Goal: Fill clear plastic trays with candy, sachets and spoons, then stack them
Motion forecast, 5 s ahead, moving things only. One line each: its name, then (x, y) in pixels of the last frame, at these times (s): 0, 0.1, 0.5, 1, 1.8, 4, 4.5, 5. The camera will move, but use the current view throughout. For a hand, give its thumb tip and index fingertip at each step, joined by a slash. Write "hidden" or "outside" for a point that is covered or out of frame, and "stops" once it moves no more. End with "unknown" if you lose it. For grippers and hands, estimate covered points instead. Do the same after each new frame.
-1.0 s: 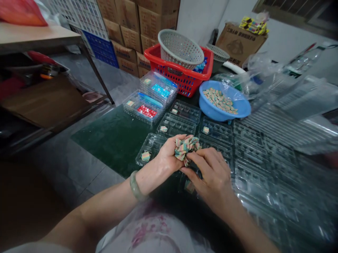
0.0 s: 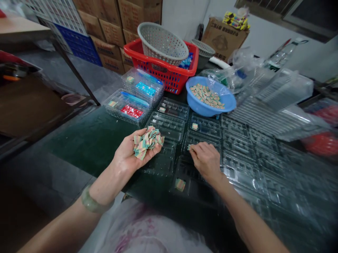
handful of beige and teal sachets: (147, 142) (149, 142) (147, 142) (145, 142) (149, 143) (161, 145) (180, 156) (195, 161)
left hand: (149, 132)/(154, 129) (150, 132)/(156, 129) (149, 132)/(155, 129) (148, 133)/(153, 129) (153, 134)/(157, 130) (163, 135)/(168, 133) (180, 143)/(187, 143) (196, 149)/(203, 149)

